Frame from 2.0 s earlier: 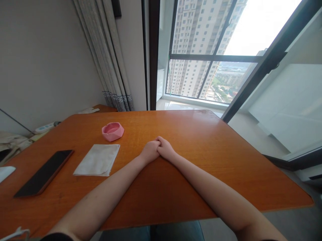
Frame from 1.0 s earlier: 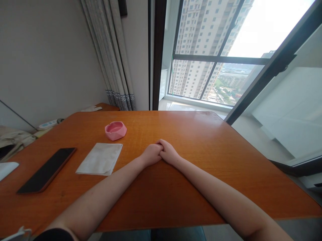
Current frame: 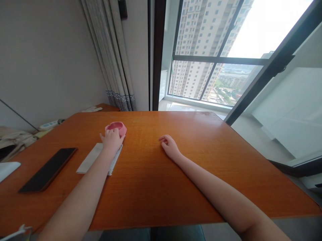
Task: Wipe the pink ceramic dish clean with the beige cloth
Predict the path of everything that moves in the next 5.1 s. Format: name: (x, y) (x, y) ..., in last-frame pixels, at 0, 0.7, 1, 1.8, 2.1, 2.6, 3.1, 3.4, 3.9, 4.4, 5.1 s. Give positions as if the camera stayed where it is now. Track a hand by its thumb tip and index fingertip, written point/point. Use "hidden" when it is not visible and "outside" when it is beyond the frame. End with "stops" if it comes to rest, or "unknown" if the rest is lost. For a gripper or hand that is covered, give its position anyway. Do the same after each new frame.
pink ceramic dish: (116, 130) (154, 137) (154, 140) (153, 141) (153, 141) (153, 142) (154, 141) (152, 141) (152, 137) (147, 140) (151, 136)
beige cloth: (100, 159) (100, 159) (100, 159) (100, 159) (102, 159) (127, 155) (168, 129) (159, 142) (158, 143) (155, 145) (158, 143)
left hand: (123, 135)/(117, 132) (158, 148)/(155, 146) (158, 151)/(156, 147) (127, 142)/(128, 134) (95, 155)/(90, 153) (128, 156)/(131, 142) (145, 140)/(144, 136) (148, 143)/(146, 137) (147, 135)/(145, 130) (145, 139)/(144, 130) (150, 142)/(143, 129)
right hand: (164, 144)/(159, 141) (162, 138)/(162, 130) (159, 140)/(161, 130) (157, 143)/(156, 135) (157, 143)/(156, 136) (149, 158)/(151, 134) (165, 139)/(162, 130) (153, 152)/(153, 147) (154, 149)/(154, 150) (153, 152)/(152, 152) (155, 149)/(154, 149)

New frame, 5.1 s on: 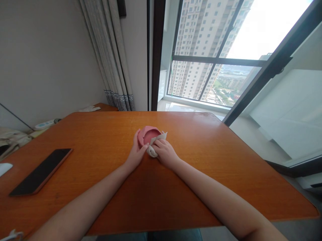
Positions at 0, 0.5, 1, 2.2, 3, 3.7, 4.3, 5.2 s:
left hand: (148, 143)/(141, 130) (148, 141)/(142, 130) (144, 139)/(142, 130) (147, 141)/(139, 128) (150, 142)/(140, 129) (148, 141)/(141, 130) (142, 139)/(138, 129) (146, 140)/(138, 128)
right hand: (153, 150)/(152, 150) (154, 148)/(155, 149) (155, 149)/(155, 151) (156, 147)/(154, 147) (155, 149)/(154, 148) (154, 150)/(151, 149) (158, 148)/(150, 143) (155, 148)/(155, 148)

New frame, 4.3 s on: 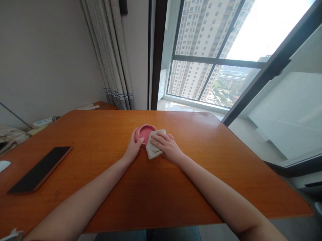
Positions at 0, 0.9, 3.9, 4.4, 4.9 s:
left hand: (143, 138)/(139, 127) (147, 139)/(139, 127) (145, 135)/(150, 131) (145, 135)/(149, 131) unknown
right hand: (158, 147)/(151, 142) (156, 147)/(155, 147) (157, 149)/(154, 138) (158, 149)/(153, 142) (157, 150)/(152, 143)

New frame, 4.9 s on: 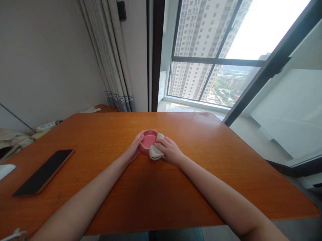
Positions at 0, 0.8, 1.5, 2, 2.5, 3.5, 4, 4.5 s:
pink ceramic dish: (148, 140) (149, 140) (148, 139) (150, 140) (149, 142) (149, 142) (149, 142) (154, 146)
beige cloth: (157, 148) (156, 148) (155, 147) (158, 146) (156, 151) (151, 156) (166, 141) (168, 140)
right hand: (157, 152)/(152, 144) (157, 150)/(152, 146) (156, 152)/(150, 144) (159, 149)/(154, 145) (155, 152)/(152, 150) (150, 160)/(141, 152) (160, 143)/(155, 139) (162, 140)/(161, 132)

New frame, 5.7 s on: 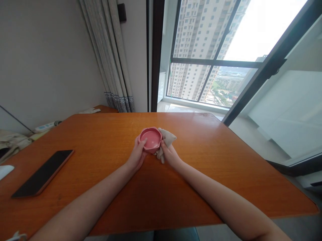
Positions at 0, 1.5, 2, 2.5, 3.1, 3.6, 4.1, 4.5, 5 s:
pink ceramic dish: (150, 140) (152, 140) (149, 139) (150, 139) (143, 135) (159, 141) (193, 130) (196, 132) (197, 133)
beige cloth: (166, 142) (163, 149) (159, 154) (159, 152) (157, 149) (163, 153) stops
left hand: (147, 139)/(147, 133) (151, 141)/(149, 135) (143, 137)/(146, 135) (145, 138)/(149, 136) (140, 136)/(143, 134) (153, 142)/(154, 134) (162, 168)/(166, 154) (160, 161)/(164, 158) (161, 159)/(157, 159)
right hand: (161, 139)/(158, 136) (164, 137)/(158, 137) (159, 140)/(155, 141) (161, 139)/(157, 140) (158, 143)/(158, 139) (166, 140)/(165, 130) (202, 127)/(199, 125) (204, 129)/(201, 127) (208, 129)/(209, 125)

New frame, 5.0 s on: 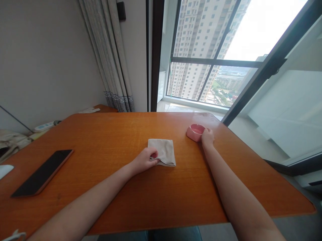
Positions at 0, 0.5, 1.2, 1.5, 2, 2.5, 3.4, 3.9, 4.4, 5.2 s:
beige cloth: (162, 152) (151, 142) (151, 141) (151, 142) (147, 142) (147, 144) (207, 161) (210, 162) stops
left hand: (159, 159)/(156, 159) (135, 133)/(137, 132) (129, 139)/(127, 138) (133, 144)/(131, 135) (142, 143)/(146, 138) (151, 150)/(153, 147) (145, 147)/(145, 139) (154, 161)/(157, 158) (152, 163)/(157, 164) (154, 157)/(147, 159)
right hand: (207, 129)/(207, 125) (147, 164)/(145, 155) (165, 149)/(166, 150) (163, 145)/(165, 140) (152, 154)/(154, 143) (158, 147)/(156, 138) (213, 167)/(209, 159) (157, 159)/(148, 146) (150, 160)/(141, 149) (190, 136)/(194, 137)

